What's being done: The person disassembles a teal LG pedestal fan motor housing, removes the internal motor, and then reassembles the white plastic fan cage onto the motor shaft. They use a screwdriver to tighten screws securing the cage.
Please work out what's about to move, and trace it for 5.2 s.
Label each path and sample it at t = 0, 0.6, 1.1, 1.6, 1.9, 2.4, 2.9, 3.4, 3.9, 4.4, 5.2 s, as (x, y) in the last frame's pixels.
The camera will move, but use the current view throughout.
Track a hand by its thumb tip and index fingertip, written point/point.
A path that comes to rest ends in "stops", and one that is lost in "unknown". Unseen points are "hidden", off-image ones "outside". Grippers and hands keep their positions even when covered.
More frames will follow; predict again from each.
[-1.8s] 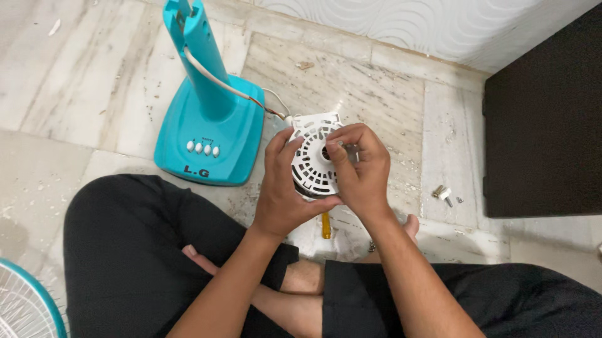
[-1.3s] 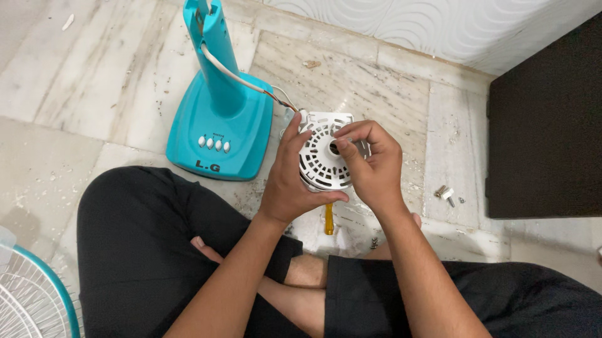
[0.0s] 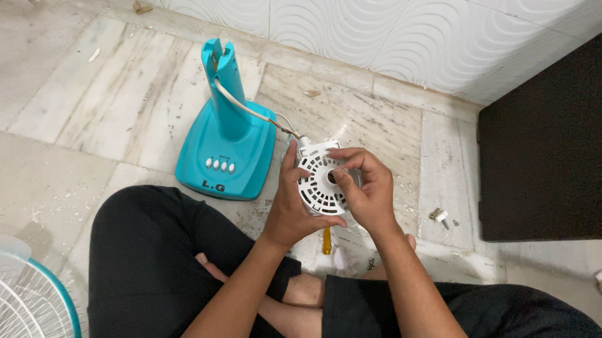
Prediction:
left hand: (345, 227)/(308, 170) (342, 226)/(305, 156) (338, 221)/(304, 156) (306, 192)/(302, 150) (298, 188)/(300, 145) (299, 179)/(301, 143) (300, 174)/(302, 142) (296, 180)/(298, 138) (297, 189)/(300, 140) stops
right hand: (334, 170)/(340, 172) (333, 172)/(339, 173) (330, 169)/(336, 170) (351, 168)/(349, 152) (353, 167)/(339, 150) (346, 173)/(344, 152) (350, 177)/(342, 151) (345, 179)/(343, 147) (344, 176)/(344, 147) (340, 174)/(338, 149) (331, 183)/(333, 153)

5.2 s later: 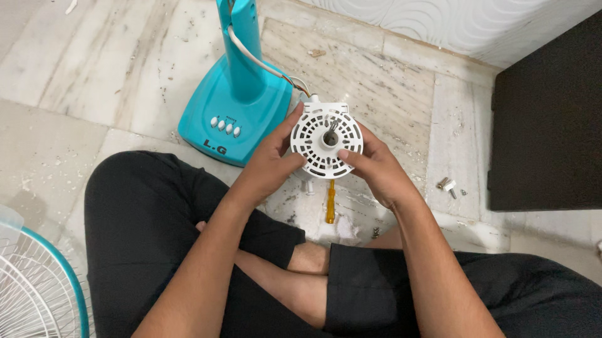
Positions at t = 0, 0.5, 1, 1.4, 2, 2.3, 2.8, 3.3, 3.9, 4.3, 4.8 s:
left hand: (304, 161)/(302, 104) (310, 163)/(299, 106) (333, 188)/(293, 112) (328, 178)/(295, 112) (331, 184)/(289, 109) (328, 180)/(293, 111) (312, 165)/(291, 120) (300, 115)/(303, 103) (318, 114)/(308, 110) (313, 112)/(308, 109) (311, 116)/(304, 103)
right hand: (339, 152)/(340, 121) (339, 155)/(341, 119) (358, 135)/(342, 116) (361, 134)/(344, 112) (324, 183)/(342, 114) (319, 182)/(344, 115) (325, 165)/(350, 108) (335, 139)/(345, 102) (339, 115)/(336, 117) (339, 111)/(335, 115) (334, 114)/(333, 121)

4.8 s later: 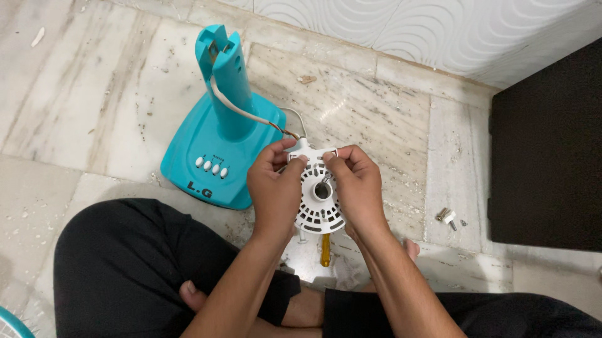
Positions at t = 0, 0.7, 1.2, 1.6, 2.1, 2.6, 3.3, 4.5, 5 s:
left hand: (304, 158)/(296, 142) (302, 154)/(289, 139) (282, 154)/(300, 149) (301, 157)/(293, 135) (299, 159)/(292, 132) (284, 157)/(299, 145) (302, 153)/(308, 150) (310, 183)/(298, 144) (329, 198)/(326, 166)
right hand: (329, 154)/(328, 161) (330, 157)/(324, 150) (334, 157)/(329, 149) (331, 158)/(327, 150) (328, 161)/(327, 152) (335, 159)/(332, 150) (337, 158)/(329, 152) (340, 186)/(342, 156) (341, 181)/(339, 152)

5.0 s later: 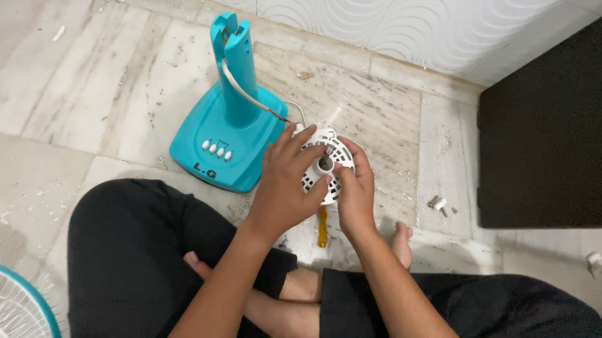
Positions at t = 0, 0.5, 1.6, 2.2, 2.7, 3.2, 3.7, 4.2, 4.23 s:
fan motor with white slotted cover: (322, 168) (317, 172) (309, 170) (308, 169) (310, 171) (318, 170) stops
left hand: (326, 180)/(323, 150) (328, 172)/(325, 158) (321, 161)/(319, 156) (322, 160)/(320, 156) (324, 164)/(319, 156) (337, 159)/(337, 140) (459, 179)/(470, 166) (455, 177)/(458, 170) (458, 180)/(461, 173)
right hand: (337, 167)/(336, 140) (335, 170)/(332, 141) (325, 173)/(325, 140) (325, 173)/(324, 140) (327, 173)/(327, 141) (368, 158)/(365, 143) (463, 174)/(459, 163) (501, 178)/(496, 175) (501, 180)/(496, 178)

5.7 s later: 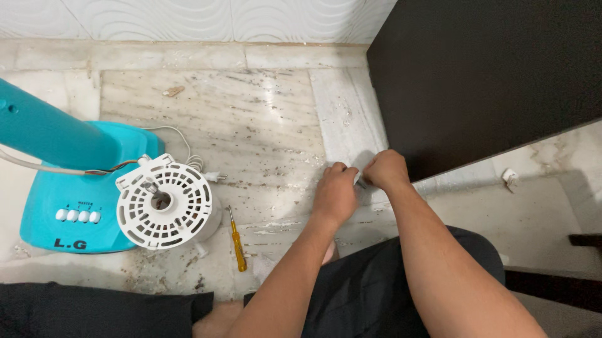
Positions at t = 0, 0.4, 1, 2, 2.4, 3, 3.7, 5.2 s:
small metal screw: hidden (360, 169) (290, 205) hidden hidden (305, 186) (298, 194) (296, 193)
left hand: (352, 188)/(356, 171) (348, 174)/(345, 160) (273, 219)/(274, 211) (281, 253)/(284, 249) (274, 220)/(271, 217) (264, 216)/(264, 205) (269, 214)/(269, 205) (263, 206)/(256, 204)
right hand: (368, 176)/(370, 173) (363, 172)/(364, 169) (300, 206)/(297, 203) (296, 247)/(299, 240) (284, 213)/(280, 212) (309, 193)/(306, 188) (303, 198)/(302, 194) (299, 197)/(300, 193)

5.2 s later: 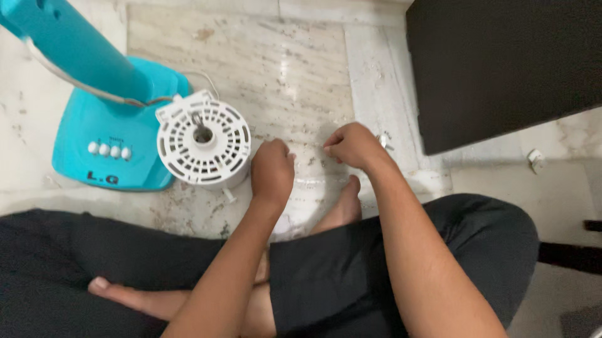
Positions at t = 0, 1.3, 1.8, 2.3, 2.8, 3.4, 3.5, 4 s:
fan motor with white slotted cover: (203, 140) (203, 140) (203, 140) (195, 136) (188, 139) (187, 139) stops
small metal screw: (325, 147) (261, 113) (211, 109) (222, 133) (223, 138) stops
left hand: (293, 155)/(286, 153) (251, 114)/(250, 113) (192, 110)/(196, 98) (208, 125)/(205, 110) (194, 125)/(195, 129) (192, 124)/(197, 109) (192, 124)/(197, 109) (195, 122)/(198, 120)
right hand: (328, 152)/(328, 149) (271, 112)/(261, 103) (226, 111)/(226, 98) (226, 136)/(219, 123) (230, 141)/(222, 128) stops

